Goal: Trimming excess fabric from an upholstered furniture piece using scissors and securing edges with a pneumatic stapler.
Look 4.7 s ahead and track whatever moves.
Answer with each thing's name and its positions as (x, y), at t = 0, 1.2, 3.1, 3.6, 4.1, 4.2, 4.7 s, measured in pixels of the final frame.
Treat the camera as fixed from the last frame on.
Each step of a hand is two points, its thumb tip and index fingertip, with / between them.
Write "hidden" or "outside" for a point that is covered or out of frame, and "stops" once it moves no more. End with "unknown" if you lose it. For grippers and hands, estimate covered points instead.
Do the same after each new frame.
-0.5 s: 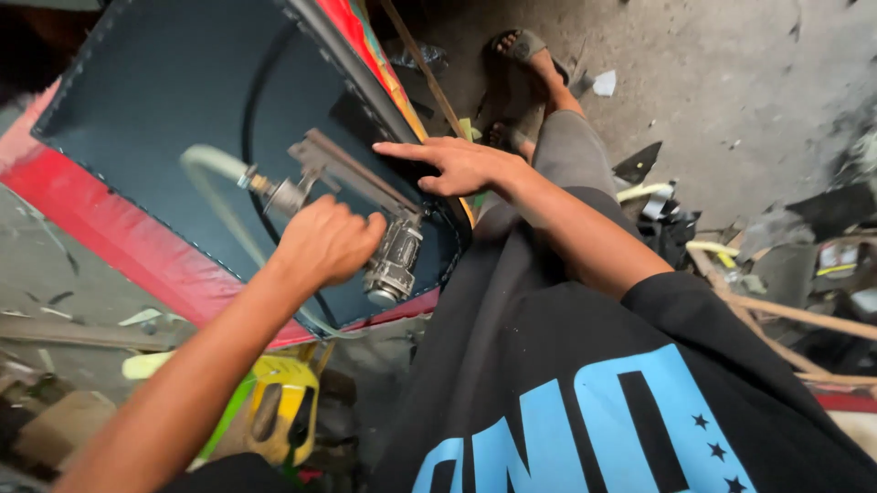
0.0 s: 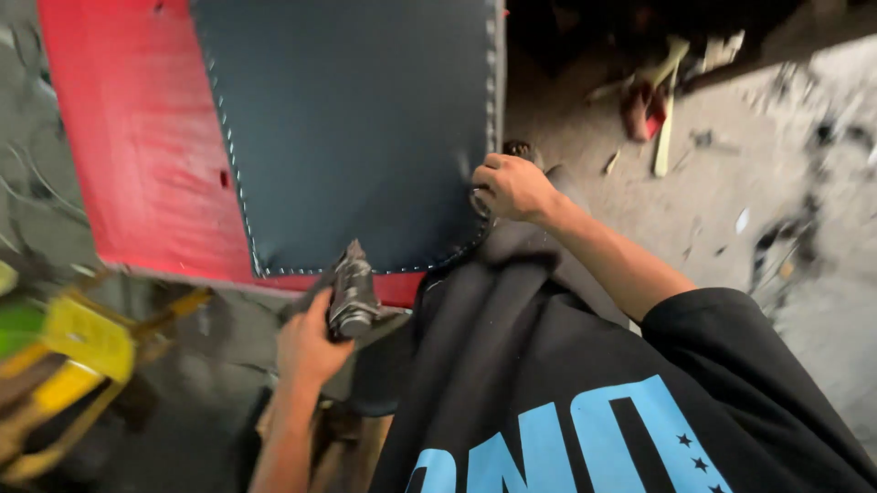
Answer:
pneumatic stapler: (351, 292) (350, 351) (214, 232) stops
black upholstered panel with stapled edges: (356, 130) (378, 140) (353, 109) (343, 130) stops
left hand: (346, 335)/(330, 294) (367, 362)/(376, 374) (353, 276)/(364, 277) unknown
right hand: (478, 193)/(480, 185) (470, 202)/(481, 195) (479, 190)/(465, 164) (554, 143)/(522, 134) (647, 52)/(633, 51) (657, 47)/(642, 48) outside

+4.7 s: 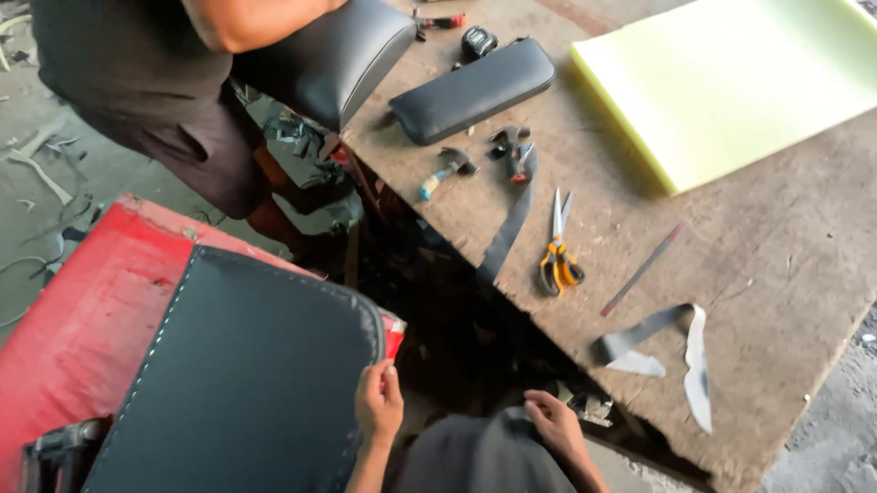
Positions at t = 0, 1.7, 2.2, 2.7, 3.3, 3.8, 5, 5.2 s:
metal tin of nails and tools: hidden outside outside outside (572, 219) (593, 218) stops
small dark metal tool: hidden hidden hidden hidden hidden (608, 243) (591, 252) (596, 260)
left hand: (388, 368)/(392, 360) outside outside outside (551, 179)/(548, 179) (577, 187)/(581, 172) (595, 244)/(598, 249) (591, 252)/(590, 252)

